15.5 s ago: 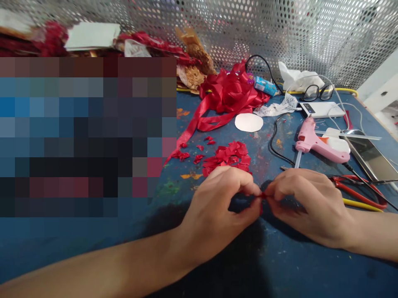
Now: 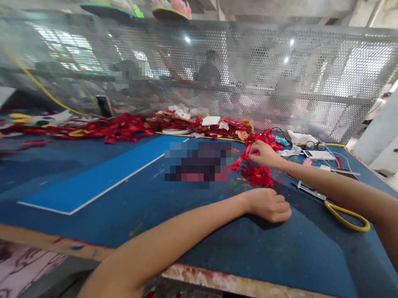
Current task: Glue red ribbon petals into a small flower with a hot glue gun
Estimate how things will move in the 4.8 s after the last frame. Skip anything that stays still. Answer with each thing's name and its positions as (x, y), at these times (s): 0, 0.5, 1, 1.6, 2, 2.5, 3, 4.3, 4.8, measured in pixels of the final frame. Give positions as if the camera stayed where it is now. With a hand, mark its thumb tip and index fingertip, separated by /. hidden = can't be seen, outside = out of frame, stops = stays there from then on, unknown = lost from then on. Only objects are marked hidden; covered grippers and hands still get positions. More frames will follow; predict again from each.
left hand: (285, 213)/(285, 212) (285, 213)/(284, 214) (284, 211)/(283, 212) (289, 223)/(288, 218) (289, 219)/(288, 216) (288, 217)/(288, 217) (288, 217)/(288, 216) (284, 205)/(278, 206) (285, 204)/(284, 206)
right hand: (250, 157)/(248, 159) (244, 164)/(243, 165) (260, 166)/(254, 167) (264, 172)/(258, 173) (258, 169)/(249, 174) (260, 168)/(255, 176) (252, 171)/(246, 177) (277, 216)/(280, 224) unknown

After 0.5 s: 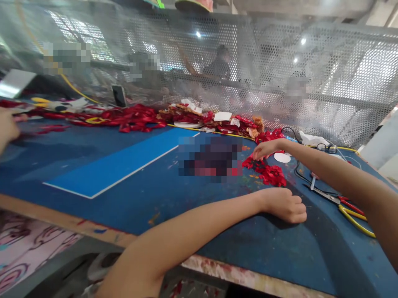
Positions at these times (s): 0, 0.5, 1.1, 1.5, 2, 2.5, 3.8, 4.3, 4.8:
left hand: (299, 213)/(297, 214) (299, 212)/(297, 213) (304, 223)/(302, 219) (304, 219)/(302, 217) (304, 218)/(302, 218) (303, 218)/(301, 217) (297, 205)/(290, 206) (300, 205)/(297, 206) unknown
right hand: (256, 162)/(255, 162) (272, 164)/(266, 166) (277, 171)/(270, 171) (271, 167)/(261, 172) (273, 167)/(267, 174) (265, 169)/(258, 175) (298, 216)/(300, 223) unknown

